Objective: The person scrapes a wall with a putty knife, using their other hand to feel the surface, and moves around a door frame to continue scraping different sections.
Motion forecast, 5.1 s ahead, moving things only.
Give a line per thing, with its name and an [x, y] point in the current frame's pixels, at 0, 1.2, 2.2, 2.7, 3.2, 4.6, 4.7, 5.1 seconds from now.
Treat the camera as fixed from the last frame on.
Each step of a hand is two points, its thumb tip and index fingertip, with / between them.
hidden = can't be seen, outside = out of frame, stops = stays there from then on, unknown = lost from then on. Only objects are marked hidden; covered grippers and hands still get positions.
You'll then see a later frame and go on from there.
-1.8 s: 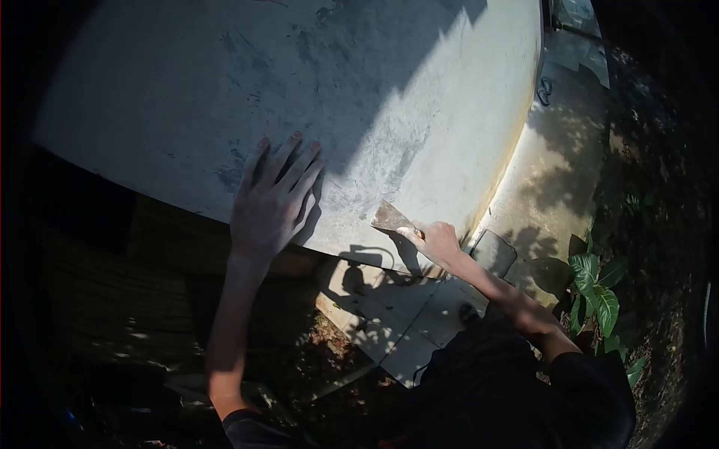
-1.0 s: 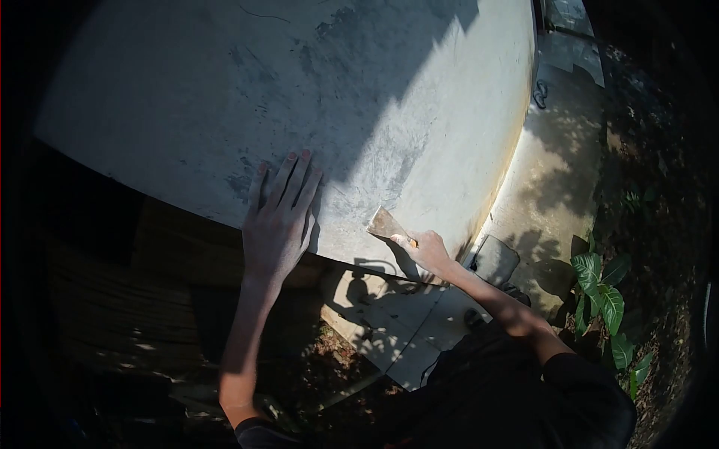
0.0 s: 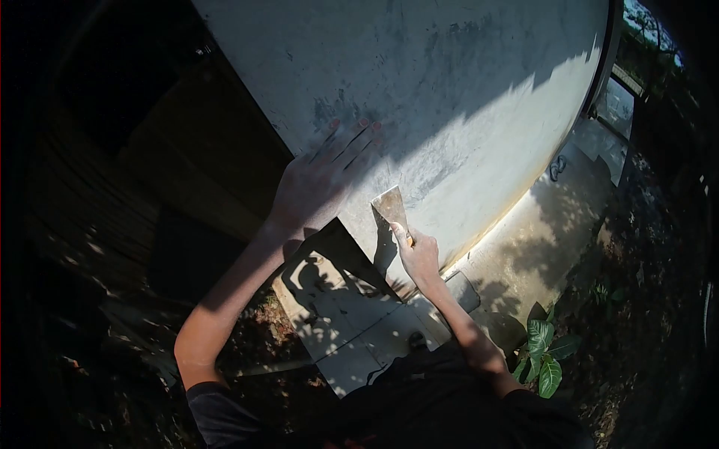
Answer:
metal putty knife with yellow handle: [393, 212] [389, 202] [395, 212] [390, 190] [394, 220] [382, 248] [375, 236] [377, 235]
left hand: [346, 167]/[379, 137] [343, 170]/[377, 142] [340, 171]/[378, 138] [345, 175]/[379, 146] [339, 172]/[376, 142] [341, 201]/[362, 155] [339, 221]/[351, 183] [367, 269]/[372, 263]
right hand: [395, 227]/[402, 235] [390, 217]/[399, 229] [397, 225]/[404, 233] [391, 208]/[395, 215] [392, 233]/[398, 238] [382, 259]/[386, 260] [375, 249]/[381, 250] [377, 245]/[382, 260]

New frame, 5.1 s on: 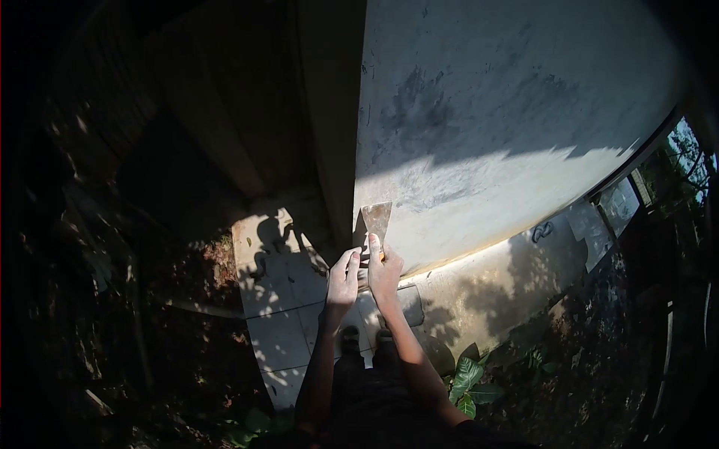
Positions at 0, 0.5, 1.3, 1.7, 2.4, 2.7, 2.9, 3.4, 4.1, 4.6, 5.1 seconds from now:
metal putty knife with yellow handle: [376, 224] [374, 205] [374, 227] [372, 235] [367, 220] [370, 214] [373, 207] [371, 232] [366, 226] [364, 209] [365, 236]
left hand: [354, 255]/[359, 250] [353, 248]/[363, 250] [375, 236]/[389, 247] [372, 233]/[385, 253] [371, 221]/[381, 239] [372, 215]/[384, 237] [379, 207]/[384, 232] [374, 229]/[385, 249] [370, 221]/[378, 231] [370, 209]/[379, 228] [369, 234]/[378, 251]
right hand: [374, 235]/[369, 251] [369, 226]/[368, 245] [392, 216]/[393, 220] [428, 189]/[464, 195] [418, 195]/[456, 195] [420, 194]/[456, 195] [419, 195]/[455, 196] [421, 198]/[457, 196] stops

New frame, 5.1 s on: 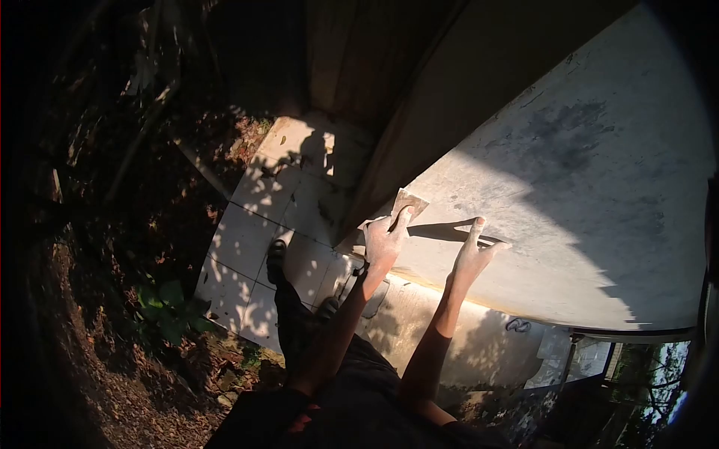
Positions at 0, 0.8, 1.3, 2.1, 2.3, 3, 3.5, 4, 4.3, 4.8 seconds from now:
metal putty knife with yellow handle: [404, 210] [412, 206] [426, 195] [433, 191] [415, 206] [436, 192] [403, 205] [417, 191] [403, 199] [429, 188]
left hand: [411, 211]/[404, 232] [421, 203]/[417, 223] [432, 196]/[427, 219] [442, 194]/[435, 207] [424, 204]/[419, 221] [444, 194]/[431, 214] [411, 203]/[410, 218] [423, 194]/[415, 210] [410, 199]/[403, 224] [437, 191]/[423, 212]
right hand: [478, 218]/[506, 245] [482, 220]/[505, 242] [479, 222]/[508, 246] [471, 211]/[532, 227] [462, 210]/[526, 214] [444, 215]/[506, 211] [449, 218]/[511, 220] stops

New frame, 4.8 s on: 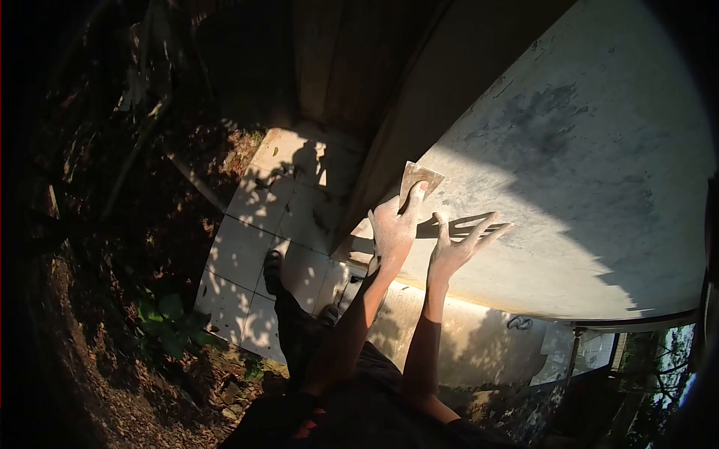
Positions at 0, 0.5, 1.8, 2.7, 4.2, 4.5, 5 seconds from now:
metal putty knife with yellow handle: [416, 185] [434, 178] [425, 190] [400, 208] [428, 186] [445, 176] [453, 163]
left hand: [423, 187]/[411, 210] [441, 181]/[431, 203] [433, 191]/[427, 208] [409, 203]/[405, 223] [435, 188]/[424, 213] [452, 179]/[438, 204] [462, 167]/[444, 200]

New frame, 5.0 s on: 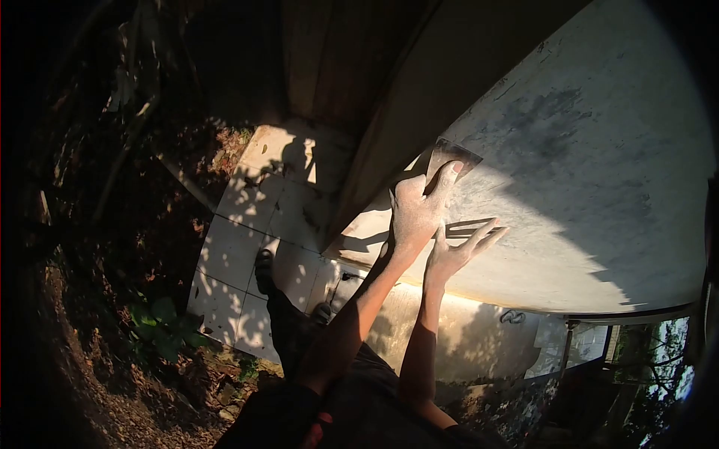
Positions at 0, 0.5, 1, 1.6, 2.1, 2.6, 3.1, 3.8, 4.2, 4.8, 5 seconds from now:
metal putty knife with yellow handle: [447, 165] [420, 193] [412, 215] [434, 205] [459, 189] [457, 193] [428, 209] [426, 195] [407, 202] [382, 215] [386, 200]
left hand: [457, 170]/[438, 203] [431, 192]/[421, 216] [423, 211]/[416, 229] [442, 204]/[434, 224] [466, 191]/[451, 214] [464, 202]/[455, 212] [437, 207]/[426, 225] [436, 194]/[424, 215] [418, 202]/[408, 226] [387, 213]/[382, 240] [392, 200]/[389, 225]

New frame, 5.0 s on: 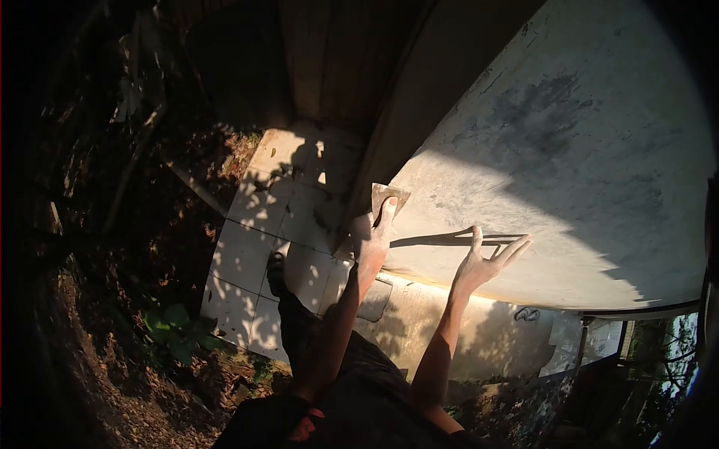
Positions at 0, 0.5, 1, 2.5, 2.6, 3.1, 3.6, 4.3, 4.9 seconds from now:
metal putty knife with yellow handle: [386, 203] [397, 216] [406, 206] [398, 221] [397, 219] [406, 218] [389, 205] [420, 200] [421, 205]
left hand: [392, 203]/[391, 227] [402, 211]/[397, 239] [414, 202]/[401, 226] [473, 181]/[514, 194] [489, 170]/[536, 186] [514, 165]/[554, 189] [531, 173]/[558, 187] [526, 164]/[553, 179] unknown
right hand: [479, 227]/[529, 235] [483, 241]/[513, 243] [393, 231]/[380, 225] [387, 238]/[377, 248] [385, 235]/[377, 245] [374, 234]/[414, 221] [360, 235]/[384, 214] [380, 236]/[420, 214] [387, 227]/[415, 207]

